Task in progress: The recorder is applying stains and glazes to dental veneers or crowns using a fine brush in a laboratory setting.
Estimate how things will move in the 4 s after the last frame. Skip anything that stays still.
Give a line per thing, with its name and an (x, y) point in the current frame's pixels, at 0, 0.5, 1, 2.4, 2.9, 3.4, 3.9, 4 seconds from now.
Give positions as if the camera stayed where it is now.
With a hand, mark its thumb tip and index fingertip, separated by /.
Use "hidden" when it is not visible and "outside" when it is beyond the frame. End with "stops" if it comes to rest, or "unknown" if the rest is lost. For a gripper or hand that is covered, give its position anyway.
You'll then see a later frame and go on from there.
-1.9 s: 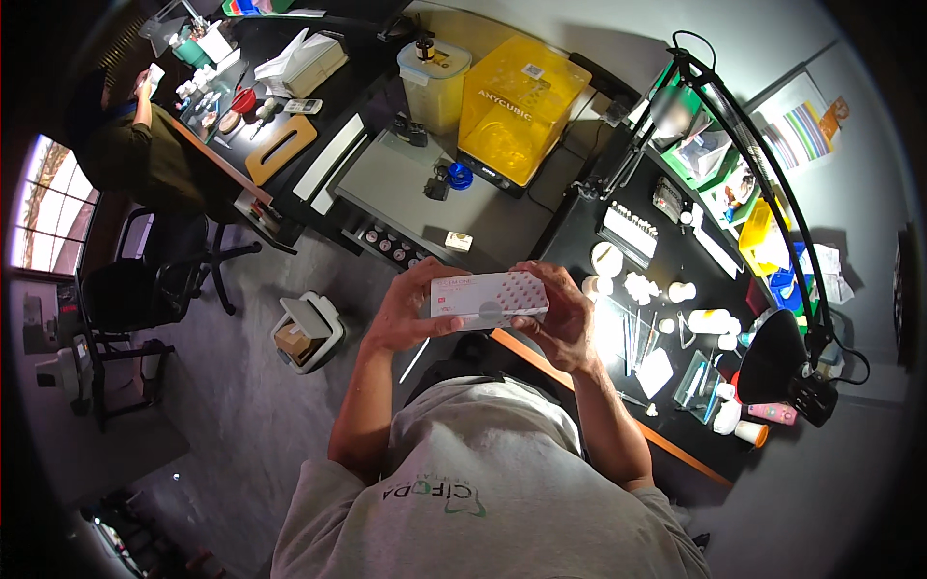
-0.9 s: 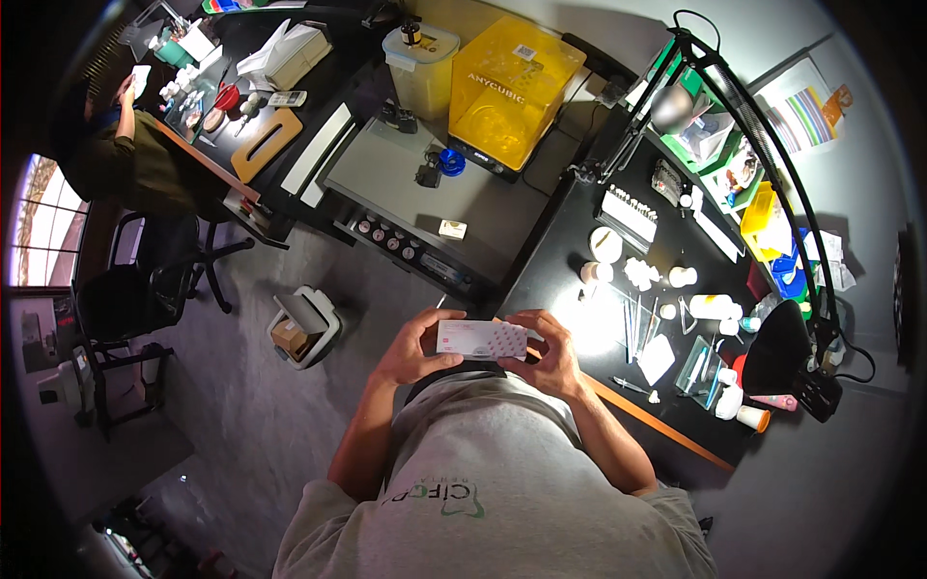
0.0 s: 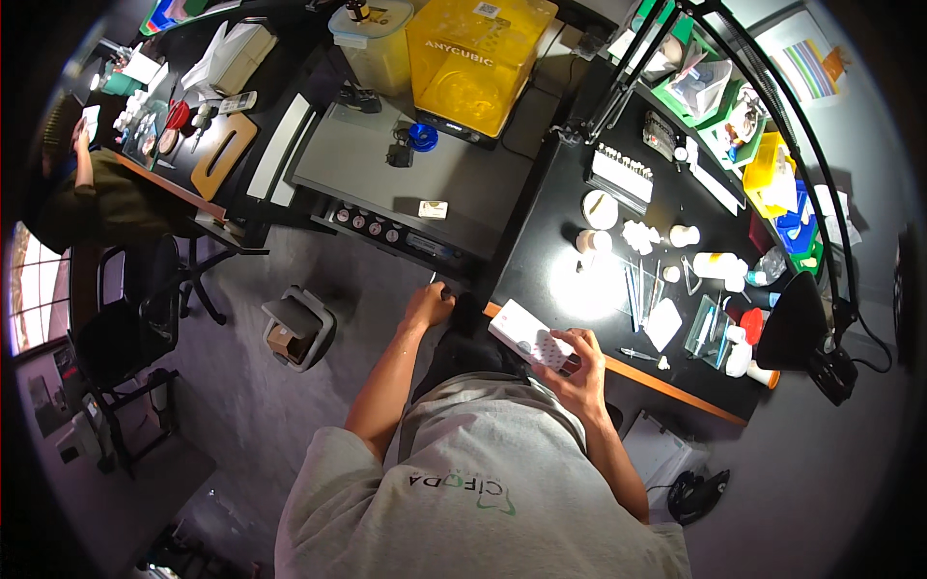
white and pink cardboard box: (529, 336) (521, 306) (531, 316) (555, 289) (561, 296) (565, 302) stops
gray drawer with small jars: (397, 239) (397, 239) (388, 228) (373, 231) stops
left hand: (450, 298)/(441, 292) (435, 314)/(428, 307) (439, 260)/(405, 247) (513, 289)/(517, 237) (520, 295)/(523, 240) (522, 302)/(528, 247) stops
right hand: (531, 368)/(547, 333) (530, 340)/(541, 306) (536, 346)/(549, 316) (560, 327)/(594, 286) unknown

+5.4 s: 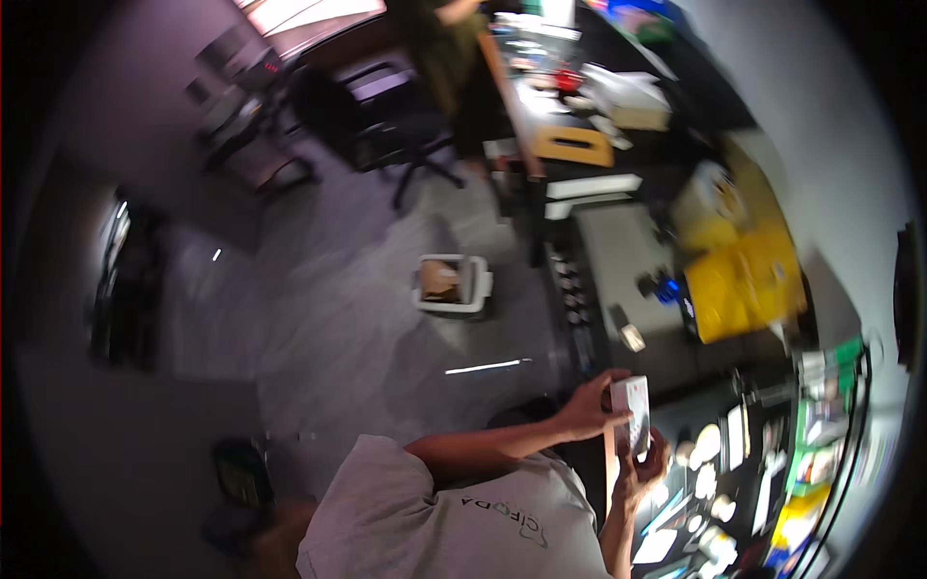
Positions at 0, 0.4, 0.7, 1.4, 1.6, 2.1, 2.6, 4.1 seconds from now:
white and pink cardboard box: (632, 414) (553, 399) (530, 401) (379, 325) (369, 323) (375, 317) (380, 321) (291, 333)
left hand: (628, 416)/(627, 374) (551, 413)/(527, 369) (524, 413)/(502, 371) (342, 325)/(352, 314) (343, 327)/(352, 318) (355, 322)/(367, 317) (353, 335)/(366, 324) (295, 346)/(275, 324)
right hand: (619, 443)/(644, 430) (556, 427)/(577, 398) (532, 434)/(548, 396) (388, 335)/(399, 319) (378, 327)/(387, 321) (390, 307)/(385, 318) (383, 337)/(396, 324) (284, 327)/(290, 313)

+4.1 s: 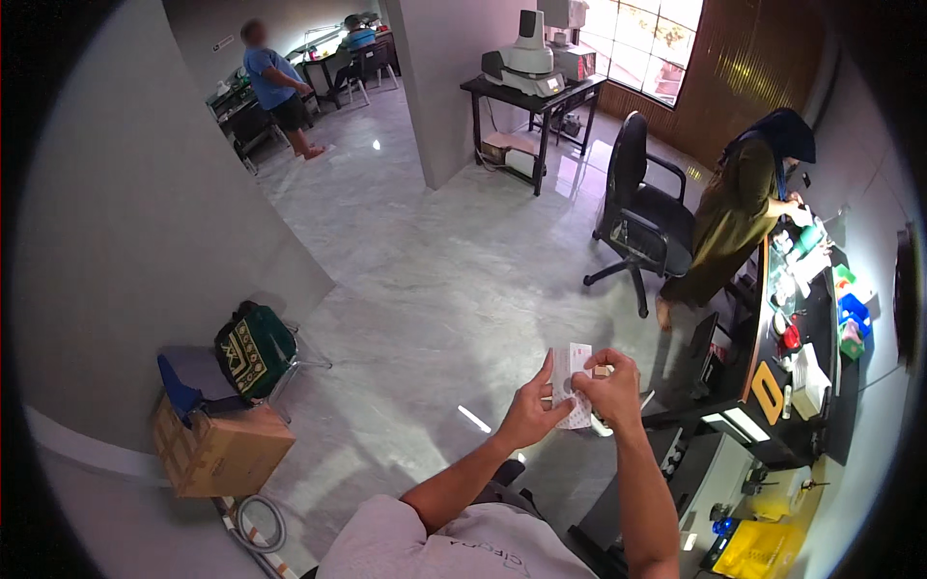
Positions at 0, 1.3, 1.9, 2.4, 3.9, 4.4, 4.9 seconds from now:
white and pink cardboard box: (572, 385) (568, 373) (575, 396) (619, 475) outside outside outside
left hand: (569, 401)/(545, 350) (558, 386)/(553, 340) (569, 416)/(551, 357) (622, 475)/(629, 442) outside/(674, 578) outside outside
right hand: (578, 379)/(591, 370) (575, 385)/(580, 362) (575, 432)/(601, 400) (609, 526)/(637, 517) outside outside outside

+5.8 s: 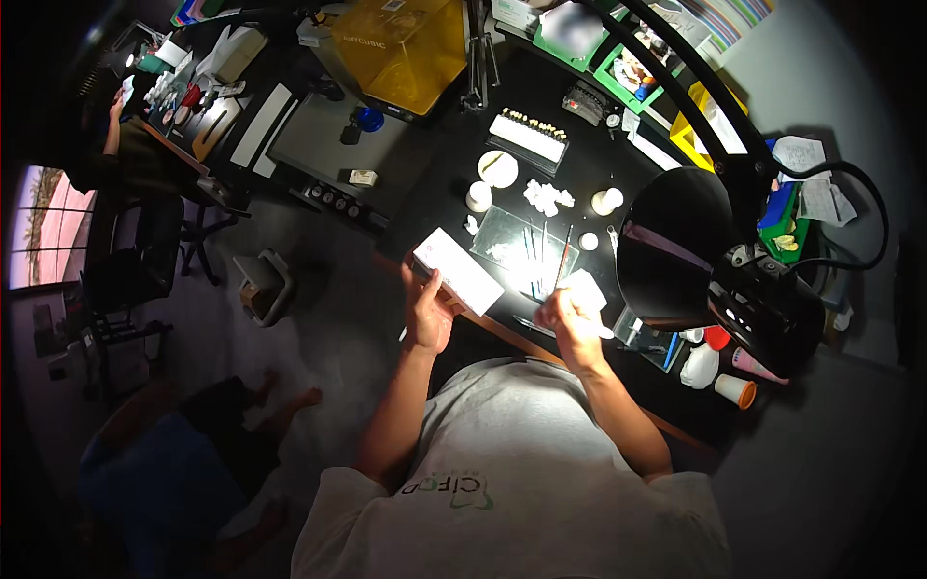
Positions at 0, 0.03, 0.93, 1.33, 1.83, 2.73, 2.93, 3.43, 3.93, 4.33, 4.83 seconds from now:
white and pink cardboard box: (456, 272) (456, 274) (474, 278) (483, 273) (490, 274) (494, 284) (500, 286) (504, 288) (508, 285) (514, 283) (507, 289)
metal scalpel: (562, 311) (550, 306) (526, 330) (533, 328) (541, 330) (551, 346) (556, 347) (556, 340) (555, 341) (564, 347) (549, 322)
left hand: (438, 273)/(422, 244) (437, 272)/(421, 244) (459, 274)/(447, 249) (469, 270)/(456, 243) (475, 267)/(461, 242) (480, 271)/(465, 248) (484, 274)/(470, 252) (488, 279)/(477, 254) (494, 279)/(481, 252) (497, 276)/(486, 247) (484, 282)/(475, 255)
right hand: (547, 306)/(547, 305) (542, 303)/(541, 301) (496, 313)/(493, 307) (505, 308)/(499, 303) (509, 311)/(507, 302) (519, 325)/(519, 323) (522, 326)/(522, 325) (527, 318)/(525, 314) (529, 320)/(525, 313) (534, 325)/(532, 324) (524, 302)/(530, 291)

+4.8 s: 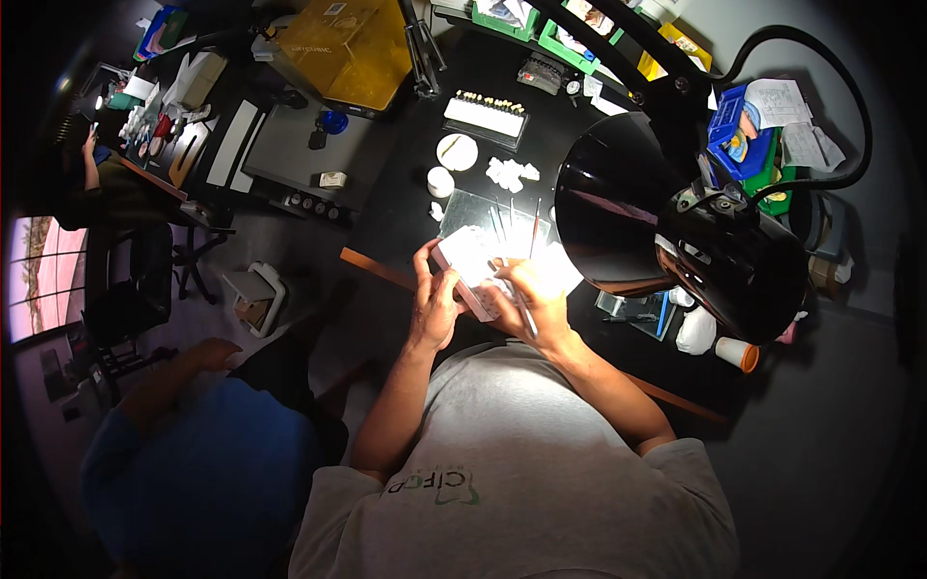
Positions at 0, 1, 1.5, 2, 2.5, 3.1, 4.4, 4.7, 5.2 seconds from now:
white and pink cardboard box: (474, 271) (481, 285) (486, 292) (490, 292) (487, 287) (472, 277) (439, 275) (410, 284) (421, 276)
metal scalpel: (519, 300) (518, 292) (520, 282) (543, 283) (553, 266) (528, 285) (532, 280) (563, 309) (591, 296)
clear plastic bag of small tips: hidden hidden hidden hidden (483, 289) (466, 274) (442, 278) (412, 285) (421, 279)
left hand: (450, 266)/(440, 241) (461, 283)/(449, 252) (472, 288)/(456, 260) (465, 286)/(456, 256) (454, 287)/(451, 246) (434, 256)/(443, 247) (382, 269)/(397, 255) (359, 280)/(363, 269) (369, 270)/(373, 261)
right hand: (491, 282)/(495, 270) (483, 299)/(502, 270) (485, 305)/(501, 276) (499, 282)/(503, 268) (518, 261)/(505, 258) (481, 281)/(495, 250) (496, 280)/(496, 266) (552, 293)/(554, 279) (597, 290)/(596, 281)

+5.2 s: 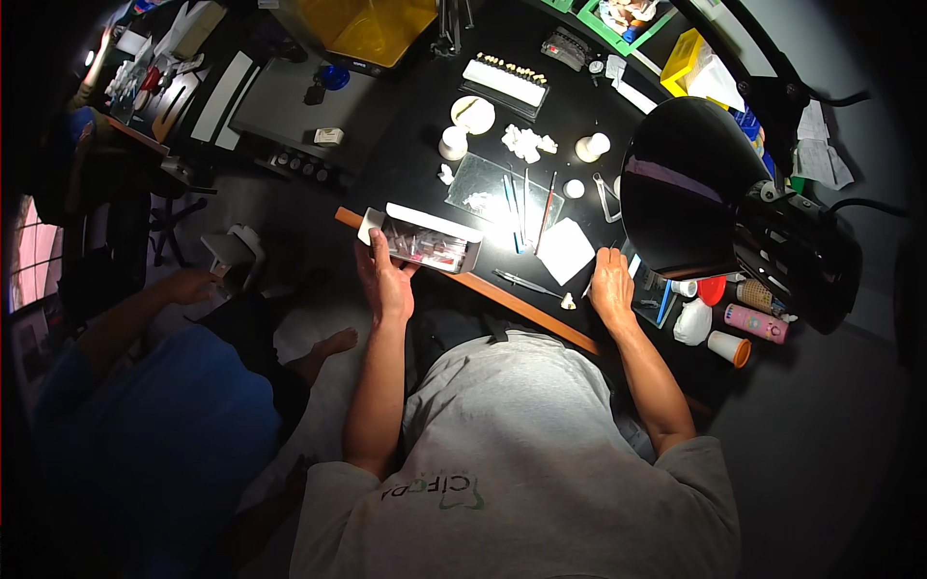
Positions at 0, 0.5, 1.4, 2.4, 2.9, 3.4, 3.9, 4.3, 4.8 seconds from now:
white and pink cardboard box: (424, 242) (438, 244) (451, 239) (427, 244) (439, 246) (455, 254) (457, 255) (451, 251) (463, 247)
clear plastic bag of small tips: (426, 245) (441, 247) (448, 243) (552, 226) (562, 241) stops
small white and red packet: hidden hidden hidden (448, 251) (458, 254) (476, 266) (483, 281) hidden hidden
left hand: (368, 231)/(371, 222) (384, 234)/(389, 229) (404, 239)/(409, 229) (375, 238)/(381, 237) (384, 238)/(391, 236) (412, 247)/(411, 240) (408, 246)/(409, 235) (400, 246)/(407, 235) (411, 254)/(416, 242)
right hand: (600, 273)/(600, 263) (598, 281)/(590, 256) (467, 270)/(471, 258) (555, 243)/(573, 242) (560, 259)/(579, 249) (484, 266)/(488, 259) (491, 292)/(486, 286) (480, 281)/(479, 273) (458, 270)/(468, 256)

